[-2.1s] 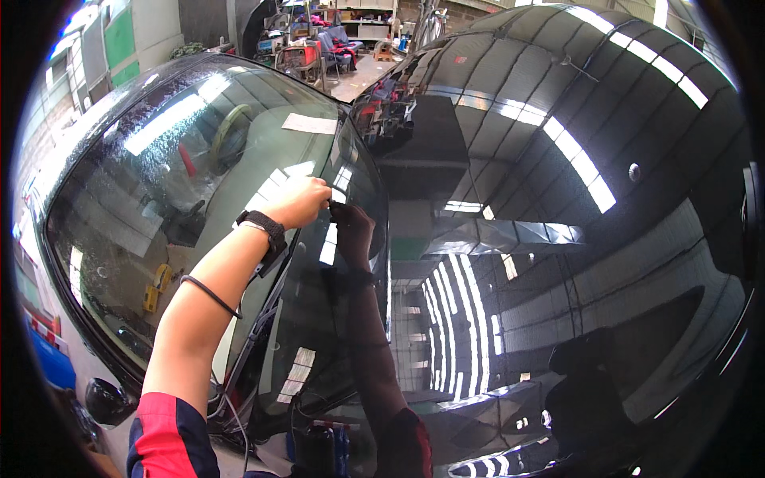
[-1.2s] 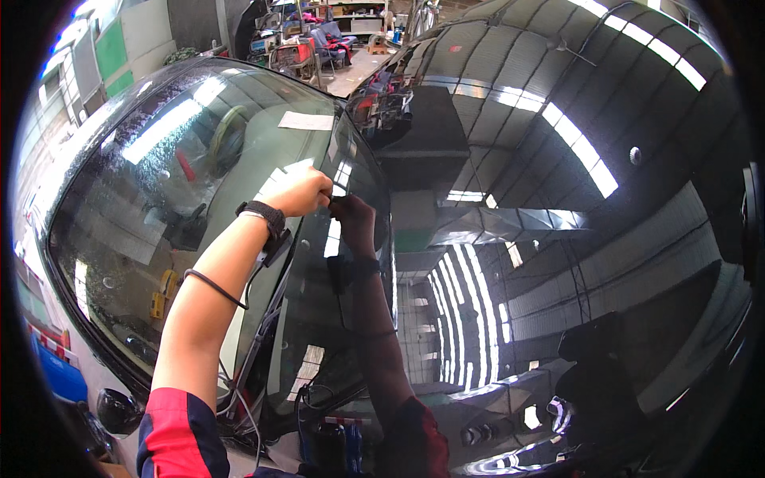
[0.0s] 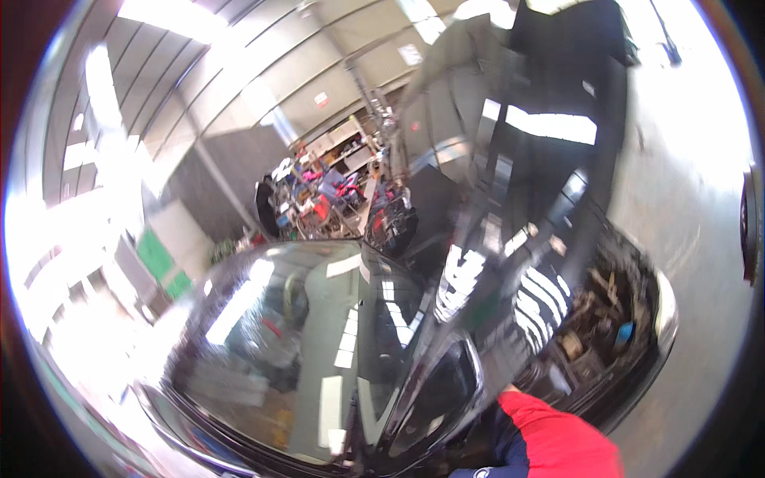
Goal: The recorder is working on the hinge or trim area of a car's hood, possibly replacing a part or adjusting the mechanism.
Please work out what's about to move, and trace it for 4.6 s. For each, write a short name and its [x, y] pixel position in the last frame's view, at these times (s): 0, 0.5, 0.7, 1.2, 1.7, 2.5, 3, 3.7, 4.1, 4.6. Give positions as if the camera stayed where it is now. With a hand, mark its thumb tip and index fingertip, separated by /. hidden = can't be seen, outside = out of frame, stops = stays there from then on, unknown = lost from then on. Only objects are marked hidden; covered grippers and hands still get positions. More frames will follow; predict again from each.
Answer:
left hand: outside outside/[500, 473] [521, 407]/[507, 398] [403, 331]/[381, 327] [391, 328]/[380, 313] [388, 328]/[371, 315] [381, 318]/[377, 327] stops
right hand: [380, 336]/[383, 323] [447, 338]/[447, 338] [487, 329]/[483, 335] [466, 324]/[462, 326] [372, 312]/[374, 321] [367, 308]/[375, 313] [365, 309]/[377, 312] [363, 313]/[369, 320] [364, 308]/[370, 316] [362, 307]/[364, 315]

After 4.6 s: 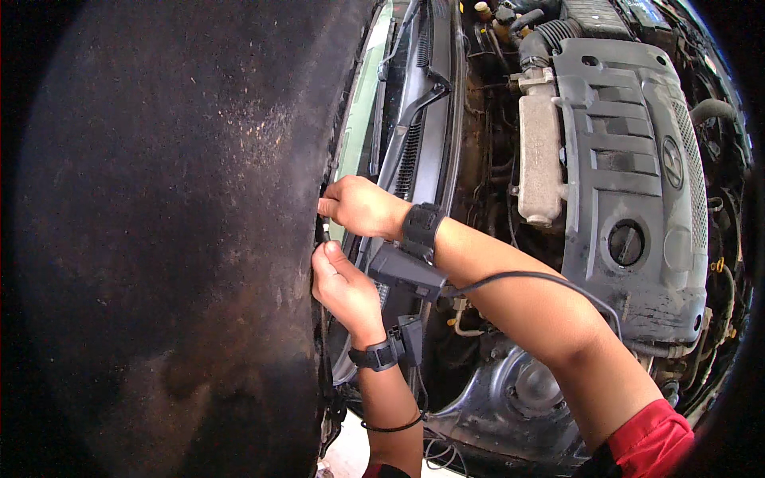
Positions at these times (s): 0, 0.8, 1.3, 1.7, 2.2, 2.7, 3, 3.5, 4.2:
left hand: [333, 245]/[332, 246] [332, 235]/[329, 233] [333, 233]/[334, 232] [377, 277]/[336, 264] [428, 328]/[410, 313] [444, 355]/[438, 345] [461, 382]/[456, 372] [474, 403]/[471, 393] [476, 465]/[472, 451]
right hand: [317, 203]/[329, 210] [319, 207]/[325, 206] [321, 207]/[327, 208] [324, 224]/[326, 214] [325, 219]/[324, 216] [320, 219]/[321, 223] [323, 211]/[323, 221] [321, 206]/[325, 198] [471, 415]/[472, 384]

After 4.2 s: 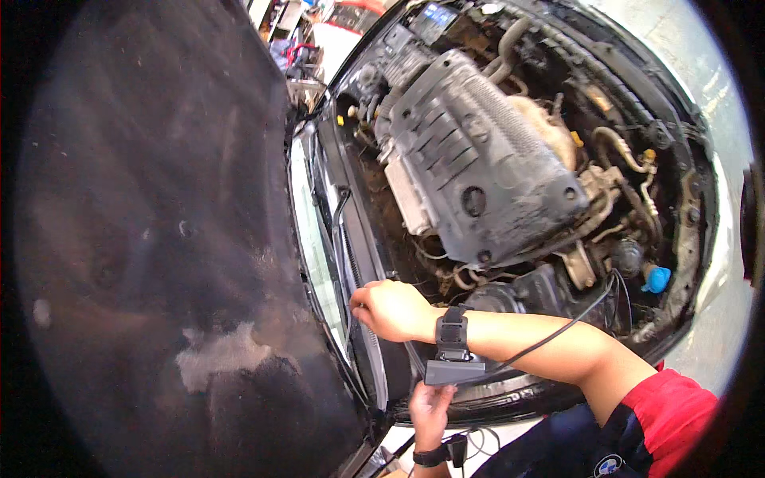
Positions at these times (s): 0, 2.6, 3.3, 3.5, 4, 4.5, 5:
black car hood: [161, 251] [155, 109] hidden hidden hidden [458, 101] [501, 113]

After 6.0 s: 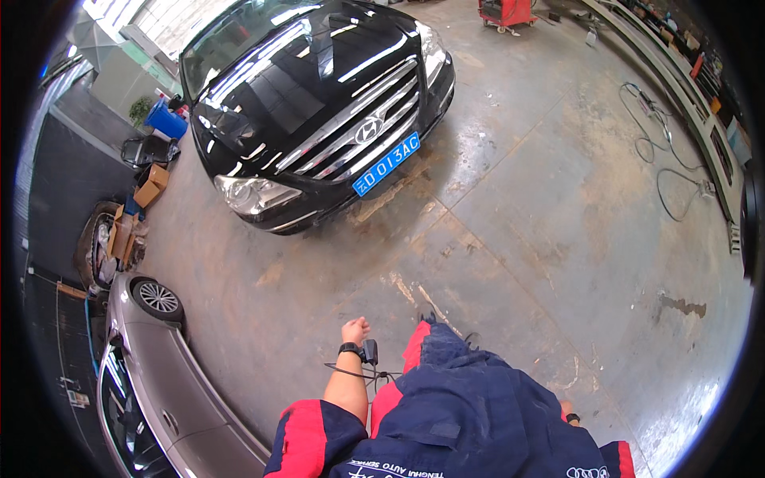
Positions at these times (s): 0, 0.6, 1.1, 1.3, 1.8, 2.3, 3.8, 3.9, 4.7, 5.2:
left hand: [364, 315]/[365, 317] [352, 363]/[352, 364] [337, 374]/[339, 375] [329, 359]/[331, 360] [285, 346]/[287, 345] [275, 392]/[280, 396] [164, 252]/[165, 249] [163, 247]/[165, 244] [200, 249]/[205, 247] [264, 236]/[261, 236]
right hand: [552, 402]/[553, 403] [538, 356]/[536, 359] [530, 369]/[530, 372] [534, 376]/[538, 377] [403, 296]/[408, 295] [328, 261]/[332, 260] [147, 216]/[153, 211] [145, 216]/[150, 211] [187, 330]/[189, 334] [235, 348]/[234, 350]

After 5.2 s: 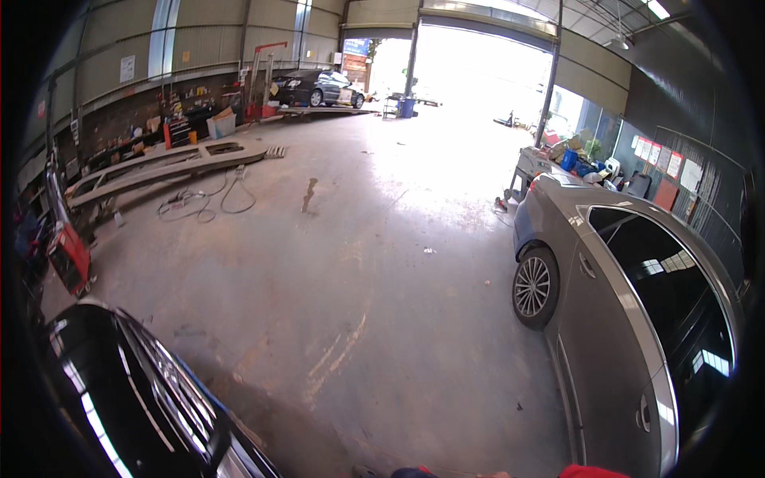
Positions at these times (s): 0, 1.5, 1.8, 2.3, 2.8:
left hand: outside [112, 264]/[114, 268] [82, 280]/[84, 284] [45, 295]/[45, 301] unknown
right hand: [479, 474]/outside [203, 250]/[204, 251] [144, 252]/[146, 252] [102, 267]/[102, 267] [65, 288]/[65, 288]

